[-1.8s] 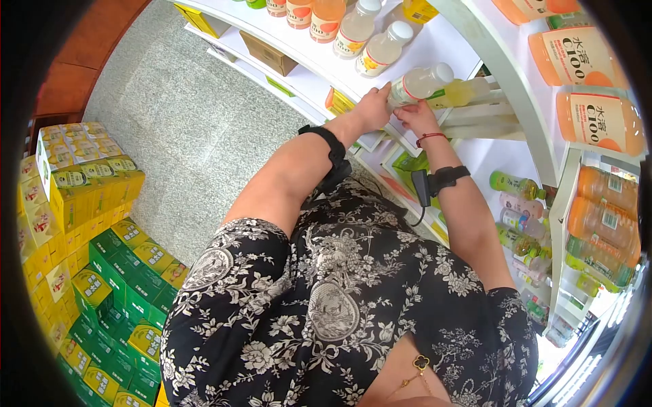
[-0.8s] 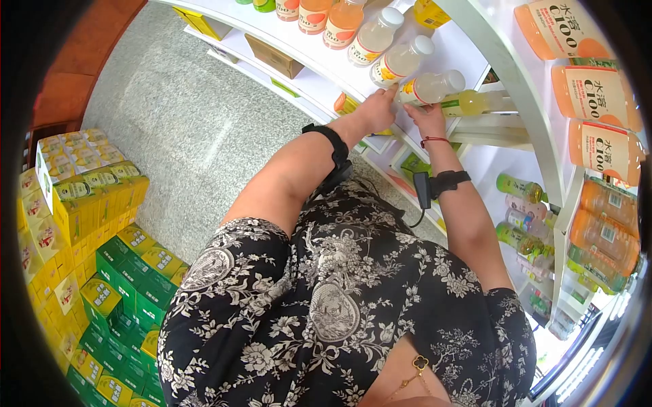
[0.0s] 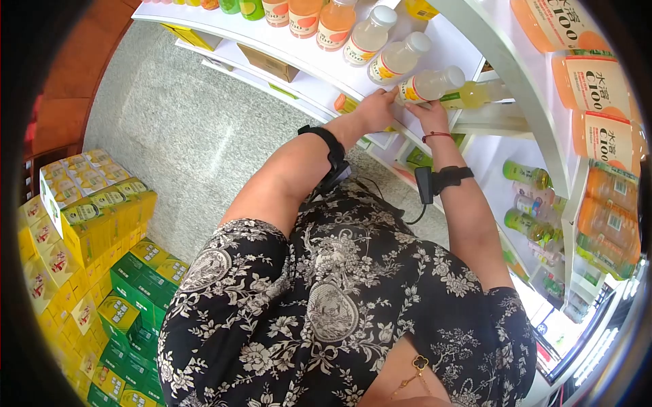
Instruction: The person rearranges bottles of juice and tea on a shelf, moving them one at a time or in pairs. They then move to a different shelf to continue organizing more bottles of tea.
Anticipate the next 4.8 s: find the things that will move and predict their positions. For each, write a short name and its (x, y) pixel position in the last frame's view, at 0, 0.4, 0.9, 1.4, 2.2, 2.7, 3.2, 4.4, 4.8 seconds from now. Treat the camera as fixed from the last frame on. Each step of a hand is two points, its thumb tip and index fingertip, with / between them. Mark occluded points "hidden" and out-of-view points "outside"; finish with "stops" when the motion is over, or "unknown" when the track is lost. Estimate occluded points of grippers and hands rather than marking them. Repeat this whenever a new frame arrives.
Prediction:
pale lime juice bottle: (472, 95) (472, 95) (472, 95) (472, 95) (470, 99) (465, 110) (459, 116) (470, 99) (465, 117)
left hand: (388, 114)/(397, 85) (390, 115)/(398, 87) (390, 113)/(395, 83) (390, 114)/(394, 82) (409, 111)/(395, 91) (406, 107)/(393, 89) (405, 106)/(391, 85) (340, 30)/(335, 8) outside
right hand: (405, 106)/(418, 91) (406, 103)/(418, 89) (407, 104)/(419, 85) (411, 110)/(422, 97) (450, 108)/(465, 96) (436, 114)/(451, 99) (431, 120)/(450, 104) (446, 98)/(461, 91) (434, 121)/(452, 108)

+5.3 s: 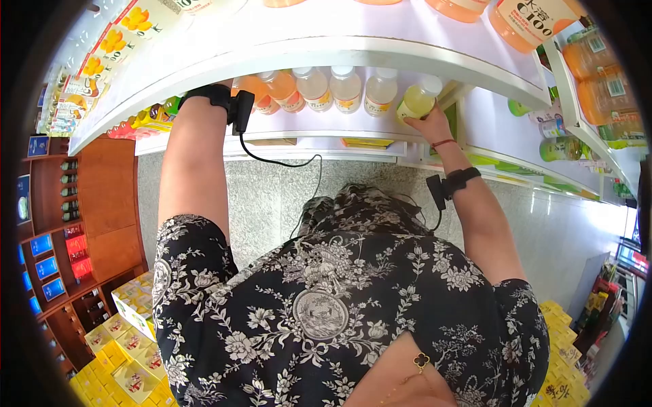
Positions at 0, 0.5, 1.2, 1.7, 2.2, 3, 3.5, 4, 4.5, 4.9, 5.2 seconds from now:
pale lime juice bottle: hidden hidden hidden hidden (464, 81) (457, 110) (441, 103) stops
left hand: (259, 50)/(253, 31) (264, 46)/(260, 23) (305, 24)/(300, 5) (392, 35)/(387, 14) (443, 55)/(438, 36) (471, 116)/(467, 95) (399, 137)/(388, 122) (410, 124)/(394, 118) stops
right hand: (406, 119)/(422, 98) (404, 117)/(418, 95) (402, 120)/(415, 95) (416, 125)/(428, 100) (441, 129)/(454, 106) (432, 126)/(437, 105) stops

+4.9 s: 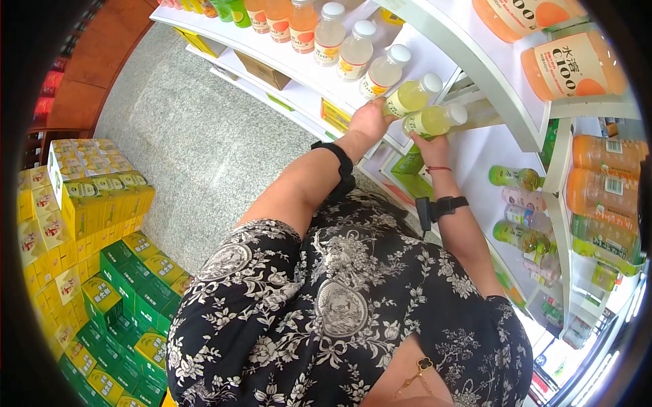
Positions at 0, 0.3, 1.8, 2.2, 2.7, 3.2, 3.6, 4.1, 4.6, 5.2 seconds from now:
left hand: (393, 119)/(383, 101) (394, 122)/(380, 105) (398, 143)/(388, 116) (397, 142)/(387, 115) (395, 143)/(385, 114) (394, 146)/(391, 117) (395, 147)/(390, 116) (384, 149)/(372, 119) (292, 190)/(285, 172) (245, 254)/(245, 243)
right hand: (411, 134)/(425, 120) (412, 133)/(424, 120) (413, 136)/(429, 122) (414, 135)/(429, 120) (414, 132)/(428, 120) (414, 133)/(427, 119) (415, 133)/(429, 117) (416, 133)/(429, 118) (438, 186)/(447, 174) (444, 264)/(449, 254)

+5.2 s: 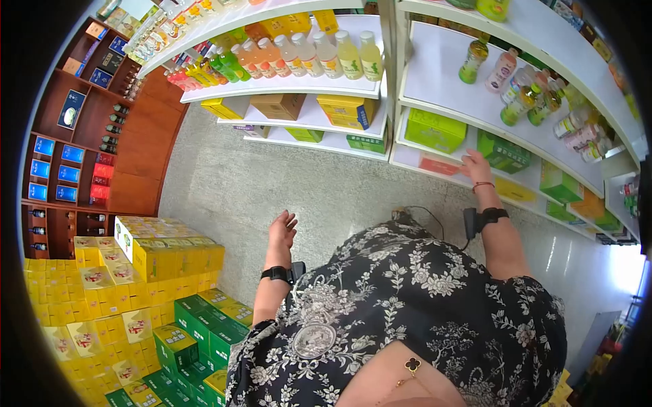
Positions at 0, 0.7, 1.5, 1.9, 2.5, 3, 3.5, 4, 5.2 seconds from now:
large yellow-green tea bottle: hidden (504, 9) (504, 9) (504, 9) outside outside hidden hidden hidden
left hand: (285, 213)/(287, 211) (368, 188)/(364, 187) (375, 212)/(370, 208) (419, 135)/(399, 122) (509, 25)/outside (511, 29)/(507, 2) (566, 47)/(563, 30) (557, 45)/(551, 43) (575, 57)/(569, 54)
right hand: (463, 157)/(466, 150) (532, 140)/(533, 134) (544, 115)/(545, 103) (559, 100)/(554, 80) (490, 8)/(503, 2) (511, 15)/(518, 10) unknown

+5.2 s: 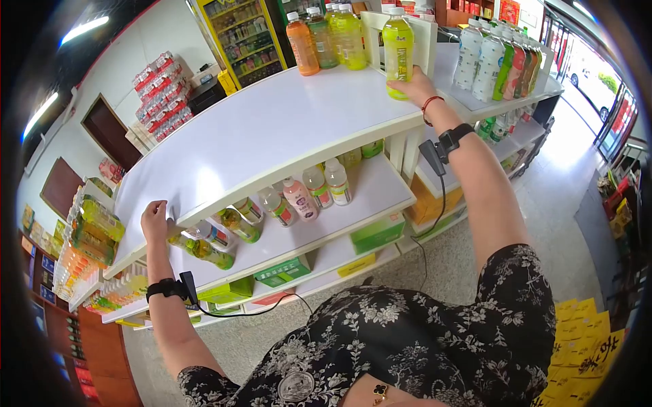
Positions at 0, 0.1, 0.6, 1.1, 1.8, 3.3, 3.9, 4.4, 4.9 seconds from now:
large yellow-green tea bottle: (398, 55) (396, 53) (389, 55) (383, 52) (390, 52) (419, 56) (425, 59) (425, 60) (418, 58)
large yellow-green tea bottle: (103, 218) (103, 218) (103, 218) (103, 218) (103, 218) (103, 218) (96, 217) (98, 214) (114, 194)
left hand: (161, 203)/(163, 201) (162, 205)/(163, 204) (162, 207)/(163, 207) (163, 207)/(164, 207) (163, 208)/(163, 208) (124, 222)/(113, 225) (113, 223)/(103, 232) (116, 222)/(108, 233) (131, 199)/(127, 202)
right hand: (388, 84)/(405, 71) (387, 85)/(406, 72) (387, 89)/(403, 73) (383, 88)/(405, 72) (389, 88)/(407, 72) (409, 80)/(415, 73) (419, 82)/(423, 75) (419, 83)/(422, 75) (408, 86)/(413, 76)

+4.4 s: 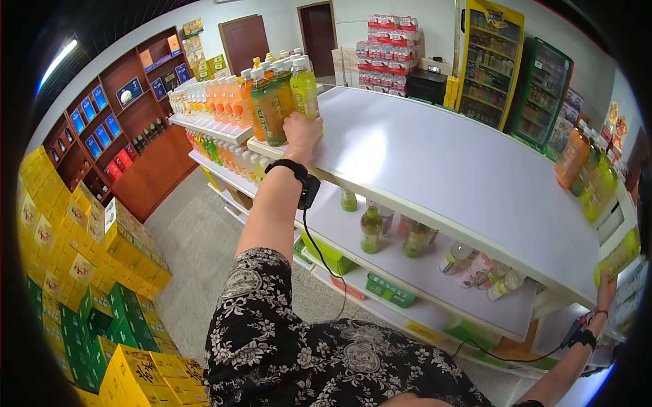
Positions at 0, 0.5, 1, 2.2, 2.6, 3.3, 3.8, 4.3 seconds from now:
large yellow-green tea bottle: (305, 95) (354, 103) (546, 174) (594, 218) stops
left hand: (320, 120)/(299, 119) (377, 130)/(364, 125) (556, 223)/(545, 200) (594, 257)/(585, 236) (588, 263)/(580, 238) (583, 265)/(576, 237) (584, 267)/(577, 240) (580, 262)/(574, 237)

